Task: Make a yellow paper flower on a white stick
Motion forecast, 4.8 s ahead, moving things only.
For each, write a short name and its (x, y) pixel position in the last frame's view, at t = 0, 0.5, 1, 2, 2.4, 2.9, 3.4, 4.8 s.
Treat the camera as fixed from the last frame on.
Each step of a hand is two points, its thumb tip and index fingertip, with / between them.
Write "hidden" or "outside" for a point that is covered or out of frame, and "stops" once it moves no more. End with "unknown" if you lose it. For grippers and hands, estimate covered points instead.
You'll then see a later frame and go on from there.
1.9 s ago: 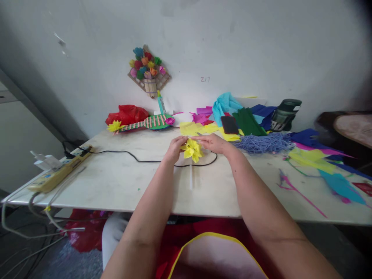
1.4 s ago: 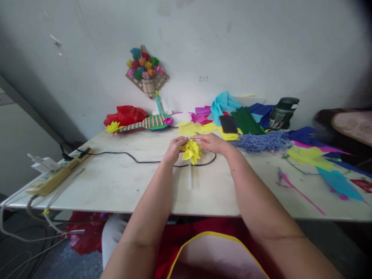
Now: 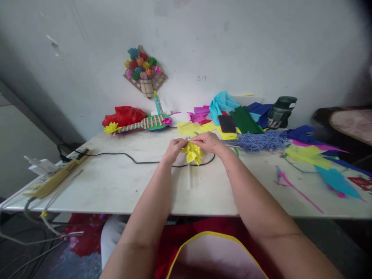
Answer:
right hand: (193, 142)/(190, 142) (194, 142)/(191, 142) (193, 143)/(192, 143) (196, 144)/(195, 143) stops

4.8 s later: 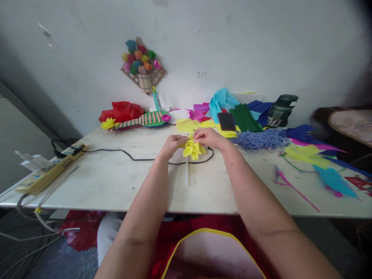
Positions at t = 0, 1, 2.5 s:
yellow paper flower on a stick: (194, 148) (190, 146) (180, 137)
white hot glue gun: (187, 162) (187, 162) (190, 147)
left hand: (190, 139)/(189, 143) (188, 138)/(183, 143) (173, 130)/(172, 136)
right hand: (194, 142)/(195, 143) (195, 136)/(194, 137) (196, 149)/(197, 142)

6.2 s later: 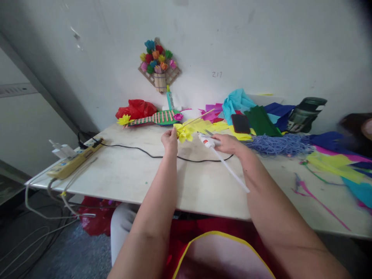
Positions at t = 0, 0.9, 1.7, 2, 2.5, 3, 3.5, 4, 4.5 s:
yellow paper flower on a stick: (184, 133) (193, 136) (198, 143) (197, 143) (199, 145) (199, 145) (199, 141) (199, 139) (198, 137)
white hot glue gun: (209, 143) (204, 152) stops
left hand: (175, 126)/(177, 132) (187, 129)/(185, 134) (196, 133)/(193, 138) (194, 132)/(193, 135) (196, 140)/(195, 138) (196, 140)/(197, 137) (190, 134)/(195, 131) (193, 135)/(198, 135) (191, 134)/(195, 134)
right hand: (212, 147)/(209, 140) (206, 138)/(206, 137) (206, 139)/(200, 134) (206, 139)/(199, 134) (207, 139)/(199, 136) (207, 138)/(199, 136) (208, 136)/(201, 133) (208, 136)/(201, 131) (209, 136)/(207, 134)

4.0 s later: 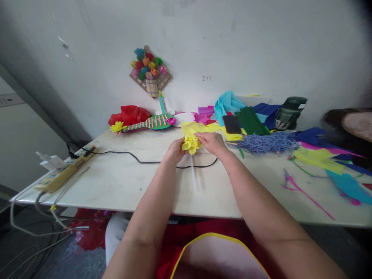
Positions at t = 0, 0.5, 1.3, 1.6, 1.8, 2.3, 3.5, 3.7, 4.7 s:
right hand: (199, 139)/(193, 134) (201, 138)/(199, 136) (201, 139)/(201, 139) (201, 138)/(201, 139) (204, 137)/(204, 138) (205, 138)/(204, 139) (203, 140)/(194, 135) stops

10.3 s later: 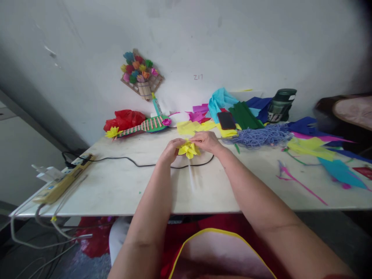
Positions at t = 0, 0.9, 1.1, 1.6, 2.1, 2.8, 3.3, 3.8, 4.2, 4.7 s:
right hand: (193, 141)/(188, 141) (195, 140)/(188, 140) (195, 140)/(188, 140) (195, 140)/(188, 141) (199, 141)/(189, 136) (197, 140)/(196, 140) stops

